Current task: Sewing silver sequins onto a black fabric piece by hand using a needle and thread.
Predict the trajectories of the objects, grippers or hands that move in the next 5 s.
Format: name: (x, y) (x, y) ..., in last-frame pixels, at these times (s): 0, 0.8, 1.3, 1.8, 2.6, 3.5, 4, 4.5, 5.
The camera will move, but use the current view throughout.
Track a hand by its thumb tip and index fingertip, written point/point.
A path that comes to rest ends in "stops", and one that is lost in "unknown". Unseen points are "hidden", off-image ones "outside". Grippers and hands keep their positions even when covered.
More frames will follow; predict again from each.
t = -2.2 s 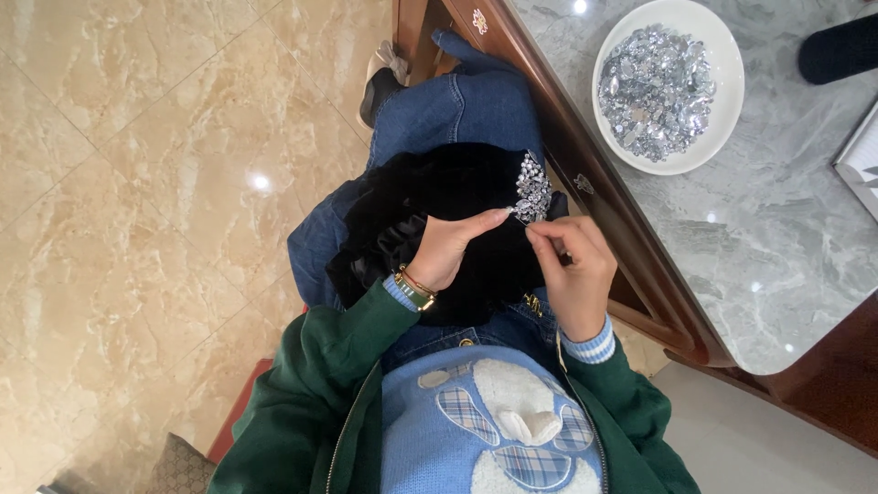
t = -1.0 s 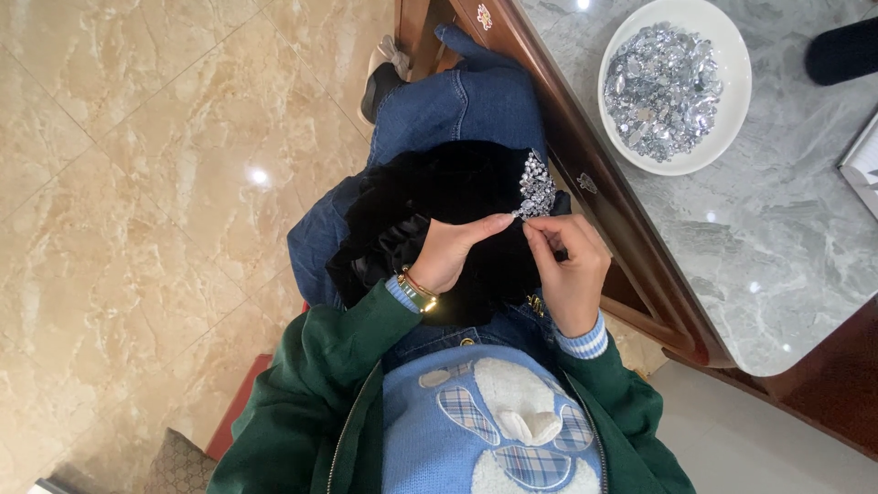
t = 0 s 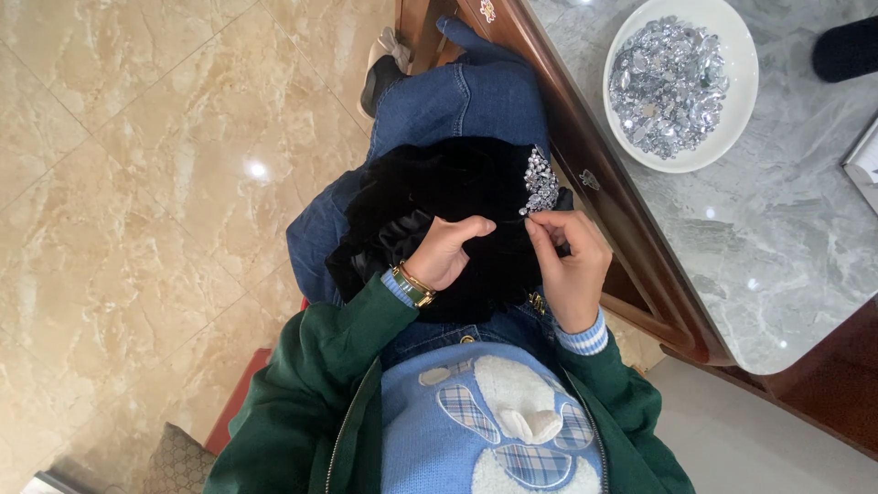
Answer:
sewing needle with thread: (516, 221) (522, 219) (522, 218) (522, 217) (523, 218) (507, 209) (519, 198) (519, 205) (571, 148)
left hand: (490, 232)/(486, 206) (492, 224)/(486, 208) (493, 222)/(486, 210) (491, 217)/(480, 212) (488, 212)/(482, 206) (489, 216)/(483, 194) (492, 209)/(480, 180) (515, 225)/(505, 189) (512, 220)/(504, 190)
right hand: (526, 220)/(530, 216) (526, 218)/(530, 213) (526, 217)/(529, 217) (526, 217)/(528, 217) (527, 216)/(532, 215) (518, 210)/(517, 202) (527, 186)/(532, 191) (521, 203)/(526, 198) (585, 135)/(577, 144)

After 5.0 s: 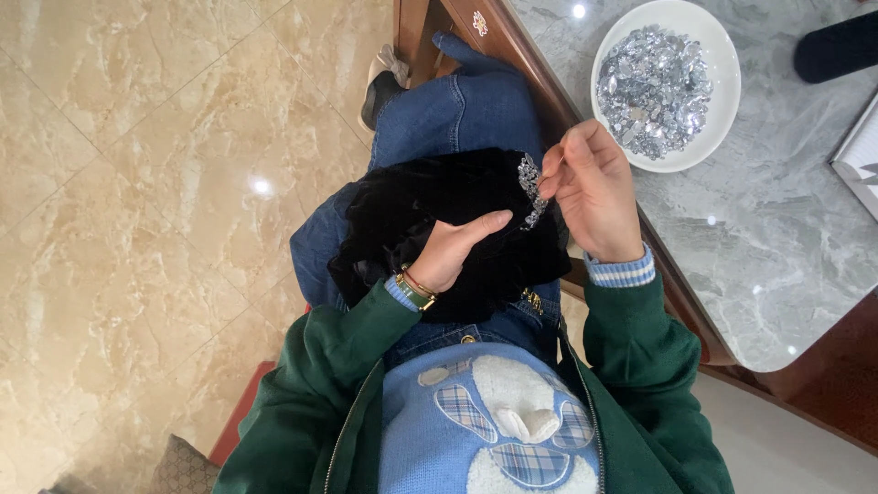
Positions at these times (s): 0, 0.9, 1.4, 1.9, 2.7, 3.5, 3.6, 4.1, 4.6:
sewing needle with thread: (561, 148) (587, 157) (539, 214) (531, 215) (529, 213) (519, 212) stops
left hand: (508, 220)/(500, 192) (519, 237)/(503, 199) (518, 226)/(501, 194) (518, 224)/(501, 197) (518, 224)/(500, 196) (510, 218)/(495, 194) stops
right hand: (573, 135)/(567, 144) (606, 151)/(607, 153) (551, 216)/(548, 206) (542, 209)/(539, 205) (539, 209)/(536, 203) (530, 213)/(526, 207) stops

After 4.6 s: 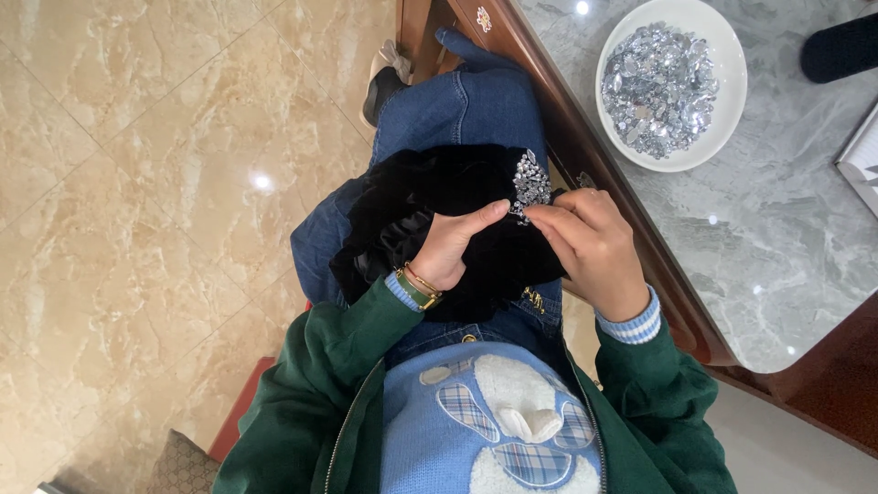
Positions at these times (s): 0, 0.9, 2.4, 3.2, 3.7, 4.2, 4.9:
sewing needle with thread: (520, 210) (521, 206) (527, 209) (581, 214) (566, 240) (600, 189) (604, 187)
left hand: (513, 211)/(498, 187) (523, 211)/(501, 184) (528, 225)/(511, 197) (525, 219)/(497, 188) (527, 217)/(503, 190) (508, 227)/(506, 209) (481, 234)/(481, 239)
right hand: (535, 215)/(526, 209) (540, 206)/(530, 207) (532, 202)/(543, 206) (632, 192)/(630, 195) (588, 223)/(592, 222) (620, 173)/(623, 173) (619, 175)/(629, 173)

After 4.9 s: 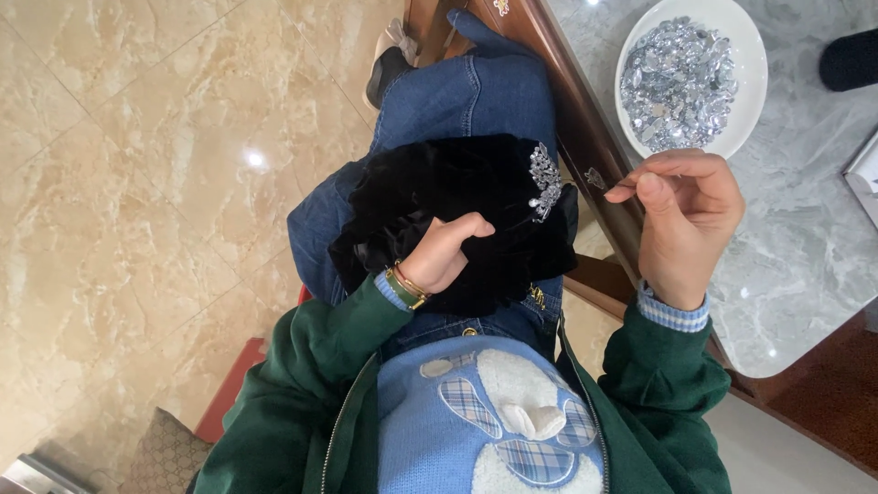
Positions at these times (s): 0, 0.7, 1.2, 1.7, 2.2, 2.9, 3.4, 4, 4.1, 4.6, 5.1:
sewing needle with thread: (624, 185) (603, 178) (530, 202) (530, 207) (538, 194) stops
left hand: (490, 226)/(489, 231) (497, 210)/(498, 212) (492, 206)/(493, 212) (493, 206)/(488, 211) (497, 207)/(493, 210) (498, 207)/(493, 196) (497, 209)/(494, 197) (498, 208)/(496, 193) (498, 207)/(497, 192) (498, 209)/(494, 192) (501, 212)/(493, 198)
right hand: (642, 173)/(651, 172) (609, 173)/(614, 167) (544, 191)/(541, 189) (543, 194)/(535, 193) (552, 184)/(549, 183) (549, 185)/(552, 186) (549, 181)/(551, 185) stops

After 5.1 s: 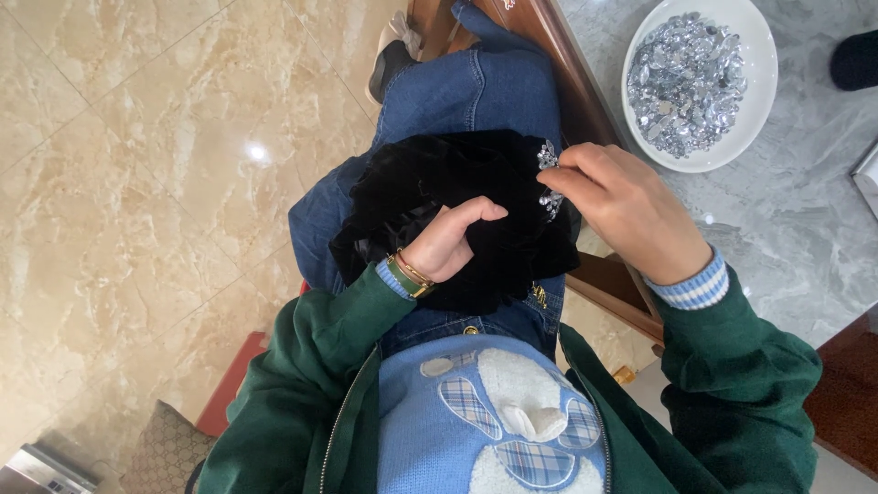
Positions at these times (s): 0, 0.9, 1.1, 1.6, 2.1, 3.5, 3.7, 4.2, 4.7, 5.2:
sewing needle with thread: (545, 189) (547, 188) (548, 190) (548, 194) (542, 199) (536, 208) (535, 208) (529, 228) hidden hidden
left hand: (504, 210)/(495, 196) (499, 222)/(497, 198) (517, 216)/(512, 186) (532, 220)/(522, 189) (533, 219)/(520, 190) (546, 225)/(521, 173) (541, 227)/(516, 172) (533, 219)/(515, 178) (528, 219)/(514, 194) (511, 209)/(497, 190)
right hand: (549, 179)/(552, 183) (551, 180)/(551, 176) (552, 183)/(549, 177) (553, 184)/(554, 183) (561, 182)/(559, 194) (538, 190)/(553, 198) (539, 193)/(549, 200) (537, 216)/(522, 204) (531, 232)/(530, 236) (553, 264)/(555, 263)

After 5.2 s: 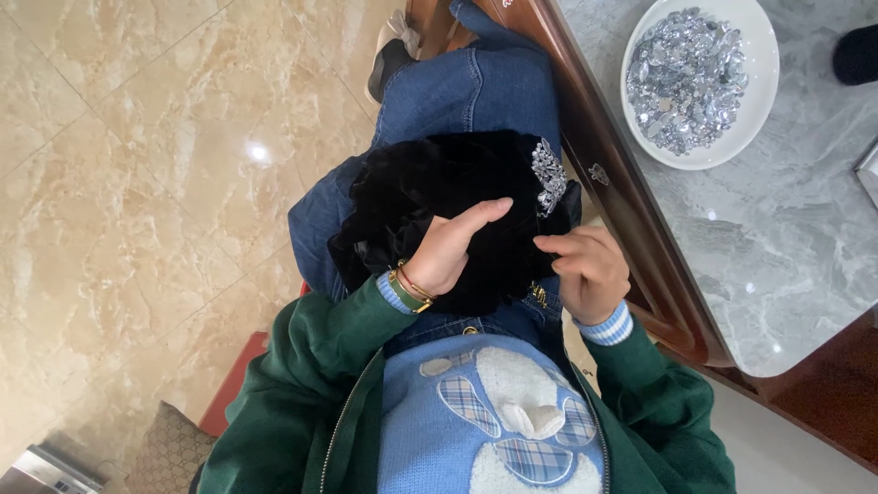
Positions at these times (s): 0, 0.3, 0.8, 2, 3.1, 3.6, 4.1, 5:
left hand: (511, 209)/(497, 190) (495, 204)/(486, 193) (491, 203)/(485, 190) (495, 198)/(492, 201) (493, 205)/(490, 209) (490, 209)/(489, 204) (490, 200)/(477, 202) (516, 196)/(509, 185)
right hand: (553, 264)/(555, 263) (562, 259)/(563, 262) (570, 258)/(572, 263) (573, 197)/(577, 202) (533, 226)/(537, 233) (556, 240)/(558, 248) (544, 232)/(546, 239) (524, 279)/(530, 279)

